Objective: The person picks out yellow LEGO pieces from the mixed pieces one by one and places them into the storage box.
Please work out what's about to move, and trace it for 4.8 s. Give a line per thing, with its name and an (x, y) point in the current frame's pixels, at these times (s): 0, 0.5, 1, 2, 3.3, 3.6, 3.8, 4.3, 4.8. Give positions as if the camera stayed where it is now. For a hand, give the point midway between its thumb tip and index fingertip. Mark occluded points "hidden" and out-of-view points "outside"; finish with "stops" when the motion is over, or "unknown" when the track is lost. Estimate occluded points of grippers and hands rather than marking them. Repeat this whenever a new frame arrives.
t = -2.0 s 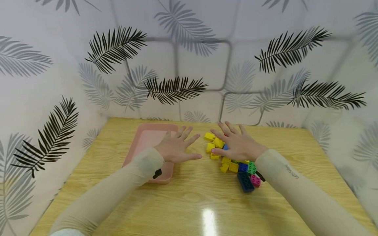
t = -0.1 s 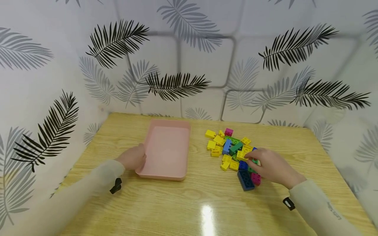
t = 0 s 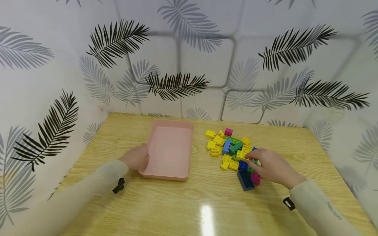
pink storage tray: (168, 149) (181, 150) (185, 150) stops
long yellow LEGO brick: (242, 156) (242, 156) (242, 156) (241, 155) (196, 132) (187, 132) (183, 132) (181, 140) (181, 139)
left hand: (152, 153) (162, 150) (165, 147) stops
right hand: (242, 157) (245, 155) (243, 156) (236, 152) (194, 132) (186, 132) (182, 132) (181, 134) (199, 134)

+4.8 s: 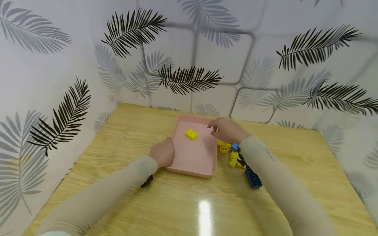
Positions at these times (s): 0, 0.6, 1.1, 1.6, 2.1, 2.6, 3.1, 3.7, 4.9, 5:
small yellow LEGO brick: (224, 150) (224, 150) (222, 150) (214, 138) (191, 134) (185, 140) stops
right hand: (209, 130) (221, 146) (220, 148) (210, 138) (190, 135) (185, 138) (194, 135) (221, 148) (227, 157) (225, 154)

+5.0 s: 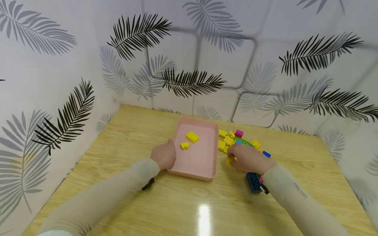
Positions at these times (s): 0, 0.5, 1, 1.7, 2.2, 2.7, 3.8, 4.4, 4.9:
small yellow LEGO brick: (231, 160) (208, 144) (190, 147) (187, 152) stops
small yellow LEGO brick: (235, 160) (235, 160) (235, 160) (235, 160) (235, 160) (235, 159) (232, 157) (211, 141) (197, 142)
right hand: (227, 158) (207, 145) (193, 147) (200, 144) (226, 151) (231, 156) (228, 155) (209, 142) (197, 143)

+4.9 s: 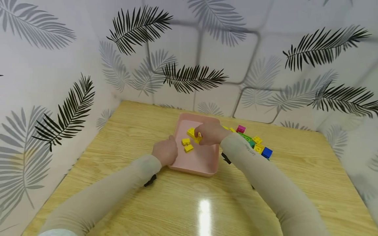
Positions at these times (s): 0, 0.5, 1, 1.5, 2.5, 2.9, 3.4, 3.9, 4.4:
small yellow LEGO brick: (244, 163) (244, 163) (244, 163) (244, 163) (242, 160) (231, 148) (201, 134) (187, 131) (186, 136)
right hand: (198, 139) (195, 140) (201, 136) (225, 143) (236, 158) (225, 148) (197, 135) (185, 132) (185, 132)

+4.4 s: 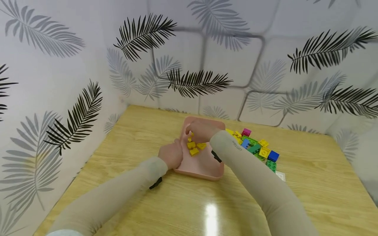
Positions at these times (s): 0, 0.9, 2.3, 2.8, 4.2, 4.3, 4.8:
small yellow LEGO brick: (228, 144) (228, 144) (230, 141) (215, 135) (202, 137) stops
right hand: (190, 135) (228, 138) (229, 141) (212, 133) (201, 134) (203, 133) (221, 130)

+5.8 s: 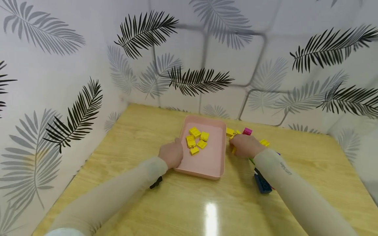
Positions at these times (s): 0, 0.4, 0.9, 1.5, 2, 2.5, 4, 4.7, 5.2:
small yellow LEGO brick: (234, 150) (234, 151) (229, 141) (197, 139) (199, 151) stops
small yellow LEGO brick: (266, 152) (266, 152) (266, 152) (266, 152) (266, 152) (266, 152) (266, 148) (264, 141) (232, 136)
right hand: (231, 149) (232, 149) (225, 140) (197, 140) (199, 150) (201, 144) (255, 147) (256, 142) (226, 136)

